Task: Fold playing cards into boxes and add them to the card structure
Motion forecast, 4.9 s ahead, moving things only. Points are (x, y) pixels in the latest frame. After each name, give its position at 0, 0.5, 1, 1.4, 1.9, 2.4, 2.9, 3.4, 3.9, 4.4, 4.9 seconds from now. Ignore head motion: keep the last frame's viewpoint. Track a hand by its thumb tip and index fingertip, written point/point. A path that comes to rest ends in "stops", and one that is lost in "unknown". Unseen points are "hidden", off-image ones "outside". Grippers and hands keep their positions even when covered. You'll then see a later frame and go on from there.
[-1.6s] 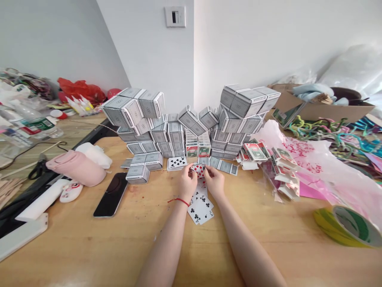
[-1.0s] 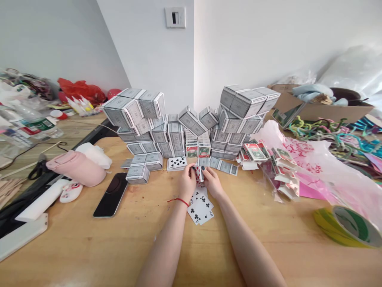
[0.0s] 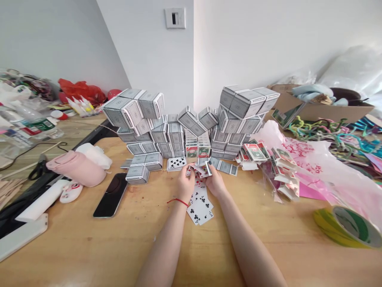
left hand: (193, 170)/(194, 165) (195, 170)/(193, 167) (204, 176)/(202, 176) (202, 176)/(200, 161) (205, 177)/(205, 164) stops
right hand: (209, 164)/(203, 166) (220, 163)/(211, 161) (213, 164)/(206, 165) (209, 166)/(208, 162) (209, 166)/(207, 164) (207, 166)/(207, 163) (208, 166)/(207, 164) (207, 167)/(207, 164) (206, 167)/(209, 163) (205, 168)/(207, 164) (205, 169)/(206, 164)

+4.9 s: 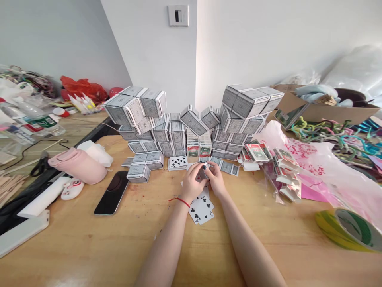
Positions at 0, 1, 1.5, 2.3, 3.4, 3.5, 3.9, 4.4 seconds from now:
left hand: (205, 178)/(205, 164) (207, 180)/(205, 164) (208, 181)/(205, 166) (200, 170)/(198, 162) (205, 177)/(203, 165) (205, 177)/(203, 165) (204, 178)/(201, 164) (197, 177)/(201, 163)

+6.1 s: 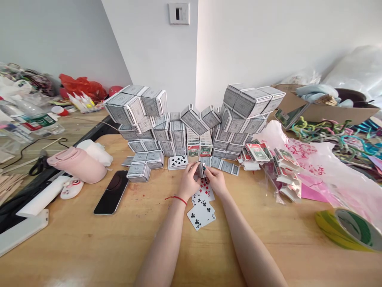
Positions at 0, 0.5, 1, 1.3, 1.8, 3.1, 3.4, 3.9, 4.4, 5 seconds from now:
left hand: (198, 178)/(202, 163) (198, 177)/(203, 163) (197, 177)/(203, 163) (197, 177)/(202, 163) (197, 177)/(202, 164) (195, 168)/(198, 167) (195, 168)/(196, 168) (195, 167)/(196, 165) (197, 168)/(196, 168) (197, 168)/(199, 175)
right hand: (205, 169)/(200, 170) (207, 168)/(202, 171) (207, 170)/(202, 169) (205, 170)/(201, 170) (205, 170)/(203, 173) (201, 174)/(199, 169) (202, 174)/(198, 171) (207, 168)/(206, 169) (207, 168)/(205, 172) (206, 168)/(207, 178)

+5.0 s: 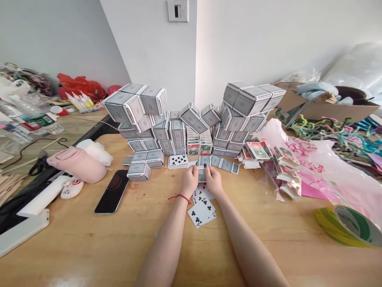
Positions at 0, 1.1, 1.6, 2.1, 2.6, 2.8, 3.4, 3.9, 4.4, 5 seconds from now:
folded grey-backed playing cards: (202, 174) (203, 172) (202, 171) (202, 172) (204, 166) (202, 164) (202, 165) stops
left hand: (197, 166)/(199, 173) (198, 165)/(199, 174) (198, 166)/(200, 173) (198, 167)/(201, 170) (200, 167)/(201, 172) (198, 168)/(198, 166) (198, 169)/(201, 163) (200, 170)/(202, 166) (199, 170)/(202, 168) (197, 167)/(199, 162)
right hand: (206, 166)/(207, 176) (208, 164)/(207, 174) (207, 165)/(205, 174) (207, 166)/(204, 171) (208, 167)/(206, 171) (205, 168)/(205, 164) (208, 167)/(206, 165) (208, 168)/(205, 167) stops

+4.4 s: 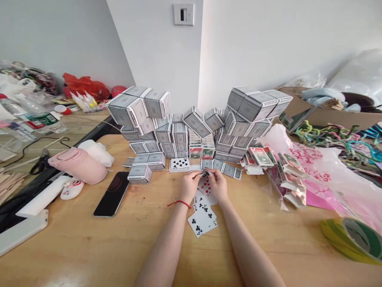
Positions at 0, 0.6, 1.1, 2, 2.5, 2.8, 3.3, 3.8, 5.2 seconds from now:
left hand: (201, 174)/(204, 173) (198, 172)/(201, 166) (200, 173)/(204, 169) (199, 172)/(201, 174) (203, 172)/(203, 173) (201, 172)/(202, 173) (196, 168)/(201, 171) (198, 170)/(200, 173) (205, 174)/(206, 176)
right hand: (210, 173)/(207, 173) (209, 173)/(207, 172) (211, 172)/(209, 174) (210, 174)/(209, 179) (210, 172)/(210, 176) (206, 175)/(209, 177) (210, 172)/(210, 178) (206, 173)/(205, 181) (209, 173)/(208, 186)

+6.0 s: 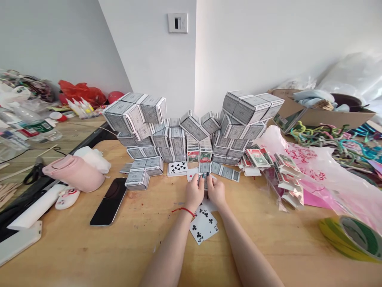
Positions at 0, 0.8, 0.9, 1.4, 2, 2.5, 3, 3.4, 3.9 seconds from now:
folded grey-backed playing cards: (204, 182) (203, 182) (203, 181) (205, 168) stops
red diamonds playing card: (205, 195) (205, 195) (205, 195) (205, 195) (203, 186) (204, 184) (204, 184) (209, 188) (208, 185)
left hand: (203, 178)/(202, 184) (200, 177)/(203, 179) (199, 176)/(201, 180) (183, 172)/(179, 167) (197, 180)/(199, 175) (206, 188)/(204, 178) (206, 186)/(205, 179) (205, 193)/(202, 180) (199, 186)/(198, 188)
right hand: (208, 176)/(208, 189) (207, 176)/(207, 191) (207, 177)/(207, 191) (208, 178)/(212, 175) (210, 180)/(210, 176) (214, 181)/(211, 177) (214, 181)/(211, 177) (219, 178)/(216, 175) (210, 188)/(213, 176)

